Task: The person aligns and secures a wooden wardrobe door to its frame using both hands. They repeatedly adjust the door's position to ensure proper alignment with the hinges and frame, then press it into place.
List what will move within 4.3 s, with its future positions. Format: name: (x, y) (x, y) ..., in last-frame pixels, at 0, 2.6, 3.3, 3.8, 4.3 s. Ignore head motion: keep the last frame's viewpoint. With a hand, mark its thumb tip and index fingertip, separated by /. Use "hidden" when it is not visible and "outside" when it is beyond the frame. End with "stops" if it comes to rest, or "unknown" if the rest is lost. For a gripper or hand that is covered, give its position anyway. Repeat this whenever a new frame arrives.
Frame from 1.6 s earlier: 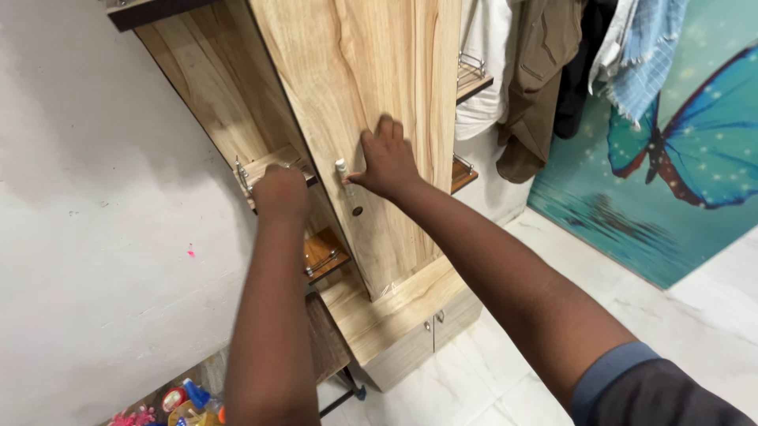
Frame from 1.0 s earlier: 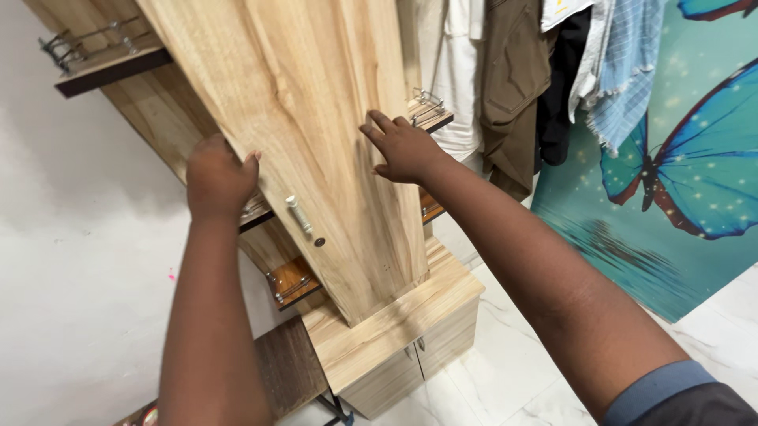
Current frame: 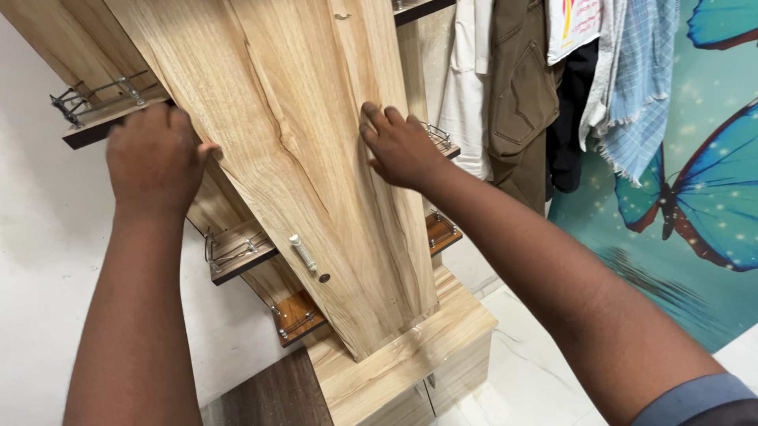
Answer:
light wooden wardrobe door: (326, 183) (320, 164) (320, 165) (321, 169) (312, 161)
left hand: (219, 152)/(176, 137) (147, 54)/(129, 96) (163, 72)/(133, 114) (165, 71)/(139, 113) (157, 45)/(146, 91)
right hand: (372, 166)/(366, 126) outside outside outside outside

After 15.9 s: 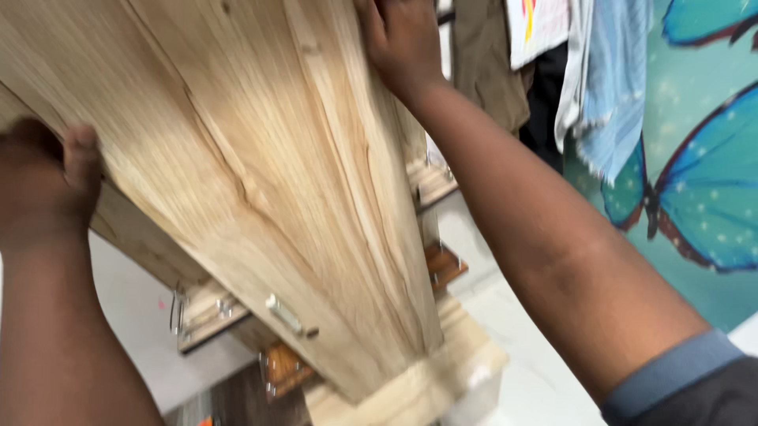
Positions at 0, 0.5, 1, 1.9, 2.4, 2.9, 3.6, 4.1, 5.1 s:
left hand: (101, 124)/(57, 157) (103, 158)/(76, 137) (114, 162)/(72, 100) (107, 151)/(82, 109) (106, 150)/(81, 114) (106, 155)/(85, 112) (104, 158)/(85, 120) (103, 154)/(87, 117) (93, 149)/(87, 120)

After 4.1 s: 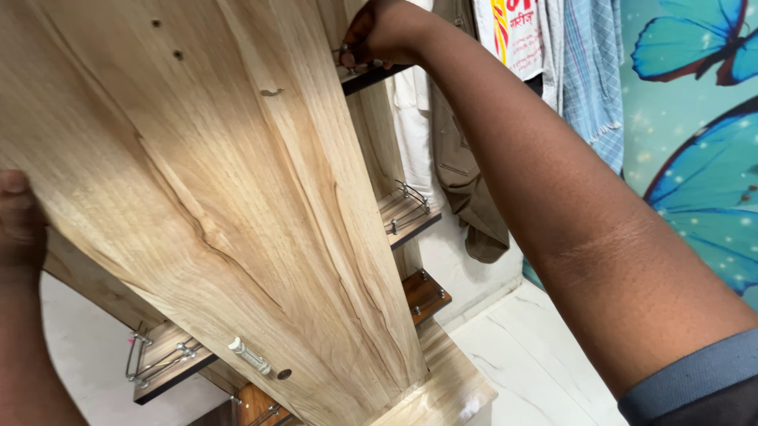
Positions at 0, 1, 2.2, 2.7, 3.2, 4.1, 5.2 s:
light wooden wardrobe door: (261, 257) (259, 256) (263, 252) (261, 255) (261, 253) (261, 253) (277, 255)
left hand: (36, 186)/(27, 145) (28, 180)/(31, 146) (29, 173)/(52, 165) (21, 175)/(35, 148) (28, 175)/(43, 160) (41, 207)/(23, 185) (209, 326)/(196, 345)
right hand: (345, 62)/(350, 48) (361, 54)/(339, 47) (369, 41)/(347, 42) (357, 37)/(341, 40) (360, 50)/(341, 42) (346, 112)/(344, 147) (367, 215)/(386, 225)

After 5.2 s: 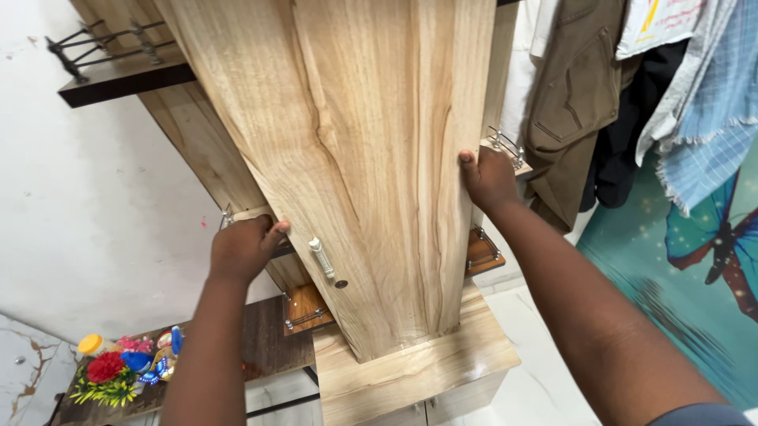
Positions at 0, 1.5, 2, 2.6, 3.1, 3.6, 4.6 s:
light wooden wardrobe door: (361, 172) (358, 169) (354, 169) (348, 171) (346, 166) (347, 172) (353, 170)
left hand: (290, 222)/(271, 237) (310, 225)/(278, 243) (311, 235)/(276, 252) (305, 237)/(270, 253) (302, 236)/(274, 232) (302, 238)/(276, 227) (305, 230)/(280, 232)
right hand: (461, 151)/(470, 169) (466, 149)/(463, 159) (455, 154)/(467, 161) (450, 170)/(467, 167) (450, 167)/(461, 160) (452, 172)/(470, 169) (459, 173)/(479, 166)

